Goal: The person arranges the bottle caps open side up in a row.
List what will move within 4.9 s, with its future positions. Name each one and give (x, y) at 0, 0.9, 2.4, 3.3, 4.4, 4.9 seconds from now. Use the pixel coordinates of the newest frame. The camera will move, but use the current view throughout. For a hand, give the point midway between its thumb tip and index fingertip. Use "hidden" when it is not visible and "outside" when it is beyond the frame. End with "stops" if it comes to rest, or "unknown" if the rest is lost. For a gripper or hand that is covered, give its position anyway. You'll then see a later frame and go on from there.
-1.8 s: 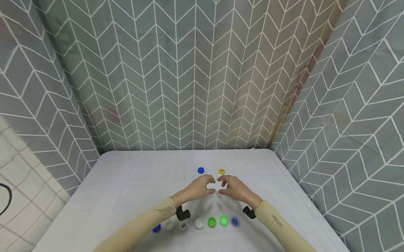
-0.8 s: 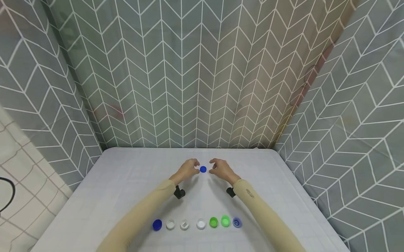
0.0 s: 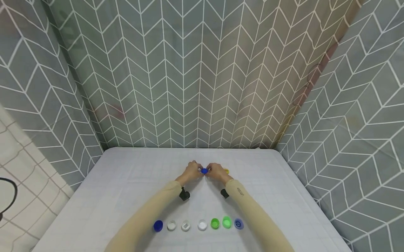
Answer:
blue bottle cap: (205, 171) (206, 170) (209, 175) (210, 172) (211, 173) (220, 175)
left hand: (201, 174) (203, 173) (206, 179) (207, 173) (208, 175) (219, 177)
right hand: (205, 173) (206, 172) (208, 176) (210, 174) (211, 174) (220, 178)

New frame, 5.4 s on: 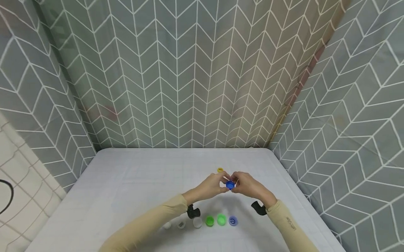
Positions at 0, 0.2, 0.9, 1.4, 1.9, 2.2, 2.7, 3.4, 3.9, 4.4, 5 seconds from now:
blue bottle cap: (230, 185) (237, 189) (243, 212) (244, 217) stops
left hand: (230, 187) (236, 192) (242, 217) (241, 222) (241, 225) (238, 217) (227, 189) (215, 175) stops
right hand: (231, 188) (238, 193) (245, 216) (245, 221) (245, 223) (239, 214) (232, 187) (225, 175) (221, 180) stops

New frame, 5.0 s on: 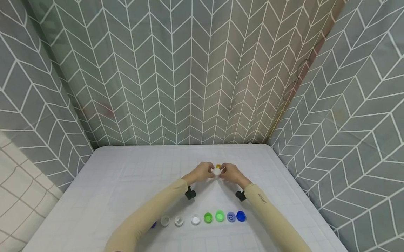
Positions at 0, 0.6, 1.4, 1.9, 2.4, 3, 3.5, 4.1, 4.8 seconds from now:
white bottle cap: (217, 172) (217, 163) (215, 161) (214, 163) (218, 166) (228, 171) (240, 185) (252, 205) (251, 212)
left hand: (213, 174) (214, 165) (212, 162) (210, 162) (214, 167) (225, 174) (239, 189) (250, 209) (250, 216)
right hand: (218, 175) (218, 165) (216, 163) (215, 165) (219, 168) (229, 173) (241, 189) (254, 210) (252, 217)

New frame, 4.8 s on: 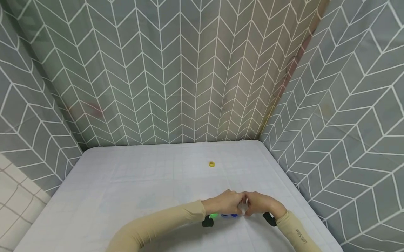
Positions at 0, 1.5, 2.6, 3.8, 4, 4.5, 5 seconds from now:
left hand: (242, 211) (229, 181) (207, 164) stops
right hand: (244, 212) (232, 184) (214, 164) (212, 168) stops

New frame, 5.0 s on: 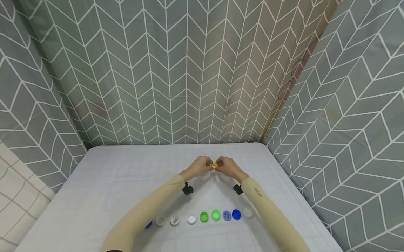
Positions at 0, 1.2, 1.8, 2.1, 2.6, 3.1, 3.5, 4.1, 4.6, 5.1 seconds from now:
yellow bottle cap: (214, 165) (214, 170) (214, 169) (215, 165) (215, 168) (219, 169) (229, 175) (255, 193) (261, 205) (260, 209)
left hand: (212, 168) (212, 175) (212, 172) (212, 168) (213, 169) (216, 172) (227, 179) (254, 198) (261, 210) (261, 214)
right hand: (214, 168) (214, 173) (214, 171) (214, 169) (214, 169) (219, 170) (229, 178) (256, 197) (263, 210) (261, 212)

